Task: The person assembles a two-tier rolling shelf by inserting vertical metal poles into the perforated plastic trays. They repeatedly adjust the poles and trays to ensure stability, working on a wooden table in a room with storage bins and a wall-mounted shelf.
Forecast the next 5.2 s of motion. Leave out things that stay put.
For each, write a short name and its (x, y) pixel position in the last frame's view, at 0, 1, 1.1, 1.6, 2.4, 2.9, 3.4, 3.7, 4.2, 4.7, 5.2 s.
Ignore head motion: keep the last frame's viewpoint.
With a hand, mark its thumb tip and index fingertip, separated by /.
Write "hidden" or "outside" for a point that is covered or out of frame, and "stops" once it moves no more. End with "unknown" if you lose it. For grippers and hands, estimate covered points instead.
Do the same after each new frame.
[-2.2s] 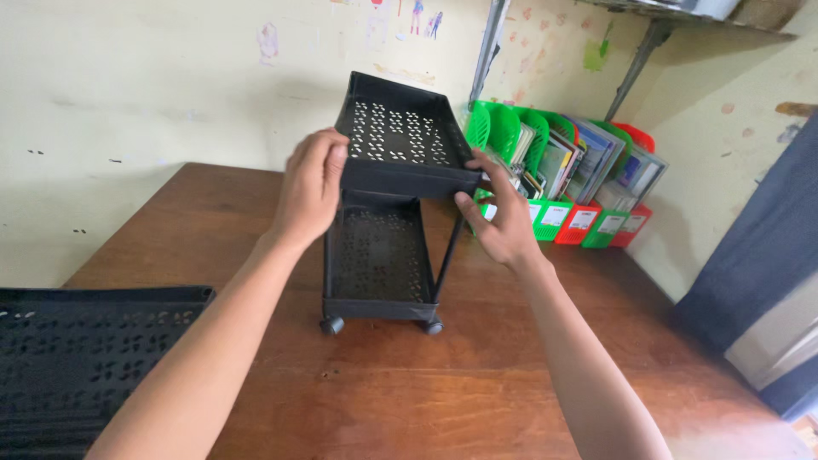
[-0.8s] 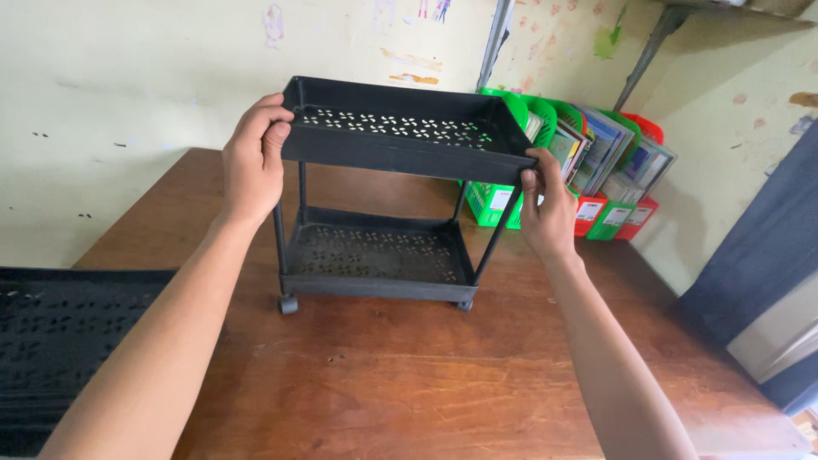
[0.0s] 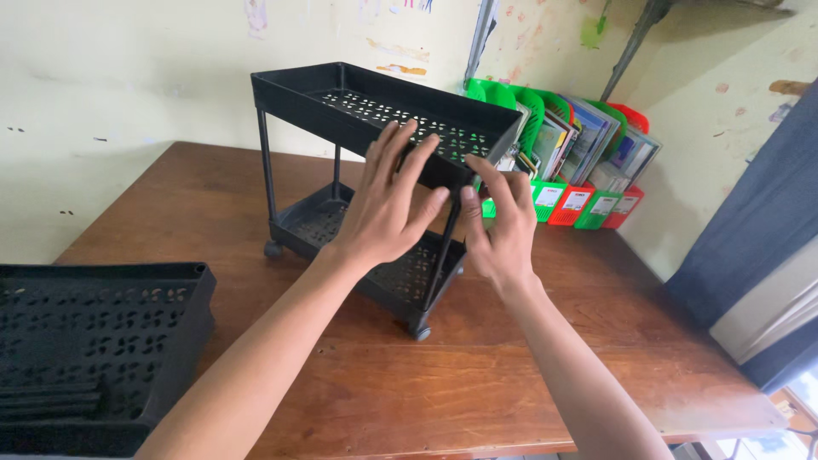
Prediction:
black two-tier rolling shelf: (377, 189) (349, 194) (348, 194) (351, 193) (362, 189) (360, 193) (362, 191) (362, 189) (362, 185) (364, 183) (369, 184)
left hand: (445, 194)/(431, 141) (261, 138)/(273, 111) (252, 126)/(259, 99) (388, 151)/(391, 132) (396, 140)/(393, 135) (396, 135)/(392, 132) (396, 138)/(393, 135) (396, 142)/(391, 137) (391, 143)/(391, 141) (394, 149)/(390, 150) (393, 155)/(385, 147)
right hand: (468, 191)/(474, 160) (418, 176)/(427, 134) (398, 180)/(406, 132) (422, 175)/(428, 161) (389, 188)/(371, 172) (377, 192)/(362, 171) (384, 192)/(371, 171) (383, 194)/(369, 177) (377, 189)/(373, 187) (396, 180)/(377, 208) (372, 205)/(362, 215)

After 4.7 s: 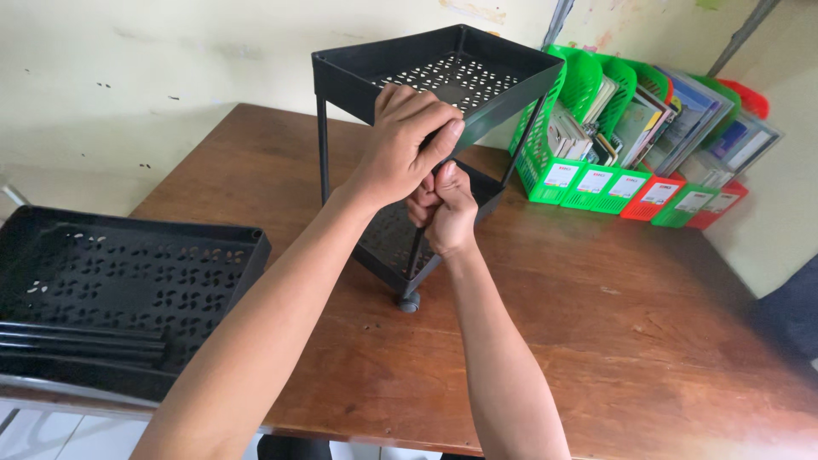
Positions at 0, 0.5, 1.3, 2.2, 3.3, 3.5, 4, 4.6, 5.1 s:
black two-tier rolling shelf: (422, 160) (427, 161) (418, 166) (421, 168) (411, 160) (407, 157) (409, 159) (401, 152) (417, 158)
left hand: (461, 123)/(456, 125) (459, 130)/(450, 120) (446, 134)/(438, 131) (448, 143)/(442, 127) (447, 124)/(434, 123) (446, 122)/(432, 126) (441, 119)/(435, 127) (435, 118)/(432, 124) (418, 116)/(416, 126)
right hand: (457, 158)/(433, 187) (428, 184)/(416, 194) (428, 197)/(403, 212) (437, 191)/(415, 227) (418, 224)/(396, 239) (401, 230)/(390, 245) (416, 218)/(392, 236) (437, 160)/(410, 192) (436, 156)/(429, 162)

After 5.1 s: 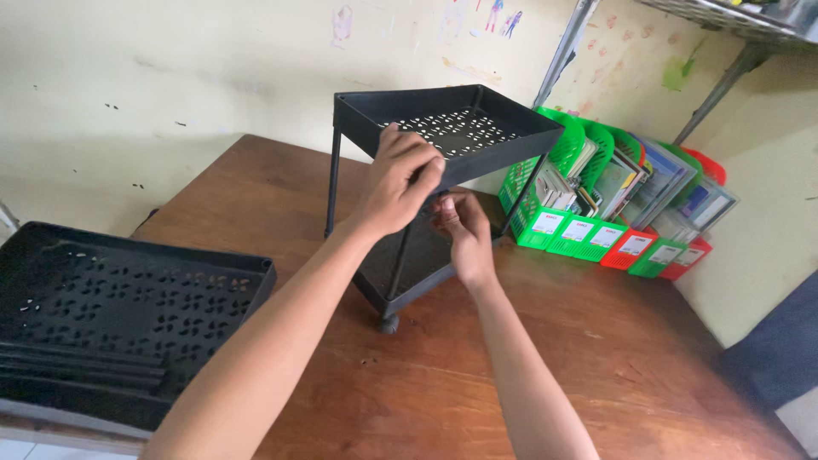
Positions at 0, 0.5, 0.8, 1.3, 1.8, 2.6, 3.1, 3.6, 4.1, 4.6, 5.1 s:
black two-tier rolling shelf: (432, 201) (416, 210) (417, 214) (416, 215) (406, 217) (394, 212) (398, 215) (414, 208) (413, 203) (409, 205) (420, 206)
left hand: (439, 164)/(435, 172) (310, 114)/(328, 125) (317, 125)/(312, 105) (484, 212)/(493, 164) (501, 218)/(468, 187) (328, 134)/(328, 142) (414, 153)/(412, 147) (473, 179)/(474, 174) (480, 180)/(473, 186) (470, 175)/(471, 175) (478, 176)/(478, 176)
right hand: (448, 199)/(440, 204) (563, 168)/(566, 155) (572, 173)/(562, 162) (568, 186)/(557, 185) (554, 200)/(554, 170) (493, 235)/(492, 170) (452, 230)/(450, 211) (445, 222)/(418, 226) (446, 219)/(432, 242) (425, 263)/(402, 269) (441, 243)/(421, 281)

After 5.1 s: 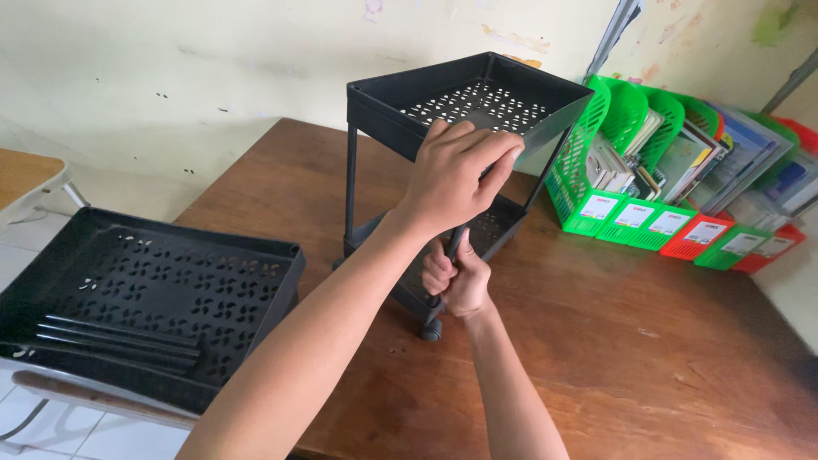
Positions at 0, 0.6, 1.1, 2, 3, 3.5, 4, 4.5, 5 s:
black two-tier rolling shelf: (450, 185) (443, 189) (508, 202) (464, 192) (451, 189) (454, 205) (452, 200) (448, 188) (449, 189)
left hand: (513, 151)/(513, 151) (511, 157)/(512, 158) (465, 151)/(477, 129) (586, 198)/(590, 179) (588, 194)/(586, 172) (485, 130)/(491, 122) (329, 83)/(350, 93) (326, 94)/(341, 107) (330, 91)/(336, 124)
right hand: (473, 225)/(451, 265) (460, 264)/(442, 290) (541, 262)/(550, 280) (555, 232)/(524, 239) (493, 263)/(492, 289) (567, 257)/(564, 287) (650, 188)/(656, 162) (641, 150)/(595, 163) (656, 163)/(612, 194)

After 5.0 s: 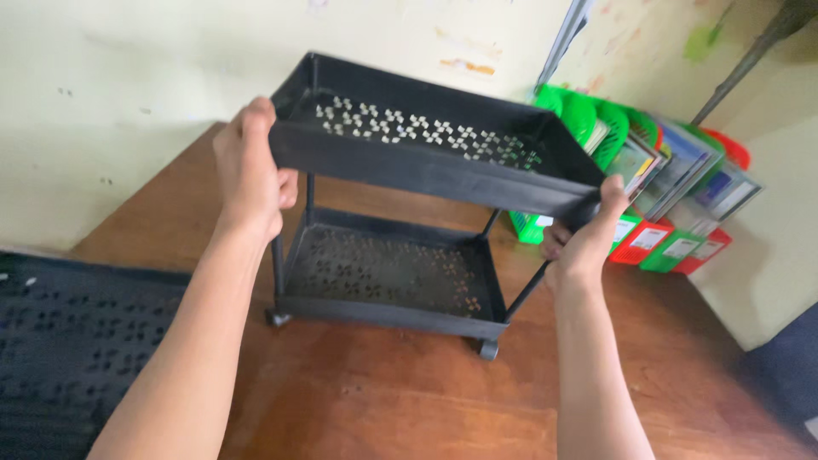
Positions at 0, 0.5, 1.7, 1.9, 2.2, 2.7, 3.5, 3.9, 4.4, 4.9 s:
black two-tier rolling shelf: (406, 208) (405, 205) (408, 201) (397, 195) (407, 204) (416, 215) (418, 212) (422, 208) (475, 214) (441, 212)
left hand: (256, 95)/(268, 134) (244, 96)/(280, 138) (404, 179)/(375, 168) (406, 177)/(338, 147) (382, 152)/(345, 125) (326, 128)/(335, 142) (328, 127)/(337, 131) (351, 142)/(288, 115) (407, 157)/(412, 190) (302, 102)/(318, 146)
right hand: (626, 177)/(580, 207) (609, 176)/(545, 208) (428, 207)/(395, 209) (464, 211)/(464, 212) (573, 155)/(560, 161) (547, 182)/(499, 183) (552, 184)/(511, 183) (511, 195)/(474, 213) (435, 239)/(444, 224) (641, 186)/(565, 195)

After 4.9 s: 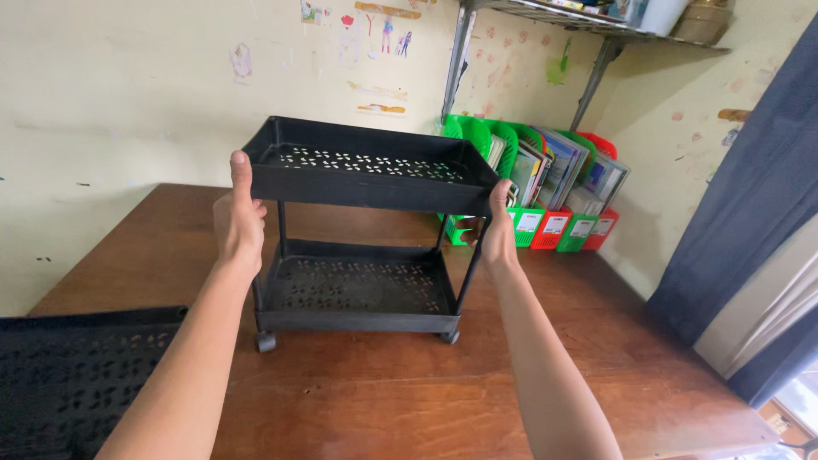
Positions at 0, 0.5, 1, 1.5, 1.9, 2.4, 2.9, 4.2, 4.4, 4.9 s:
black two-tier rolling shelf: (364, 230) (358, 233) (355, 233) (333, 227) (338, 226) (333, 225) (331, 227) (336, 239) stops
left hand: (234, 158)/(254, 192) (223, 163)/(258, 204) (218, 158)/(235, 183) (313, 205)/(260, 189) (329, 193)/(323, 203) (266, 173)/(281, 215) (255, 173)/(260, 195) (247, 195)/(225, 199) (217, 171)/(206, 192) (194, 175)/(200, 195)
right hand: (508, 188)/(464, 204) (512, 188)/(476, 222) (509, 188)/(485, 223) (453, 216)/(423, 234) (445, 208)/(451, 208) (422, 175)/(413, 187) (423, 183)/(414, 187) (475, 167)/(466, 175) (481, 168)/(465, 185) (484, 190)/(466, 198)

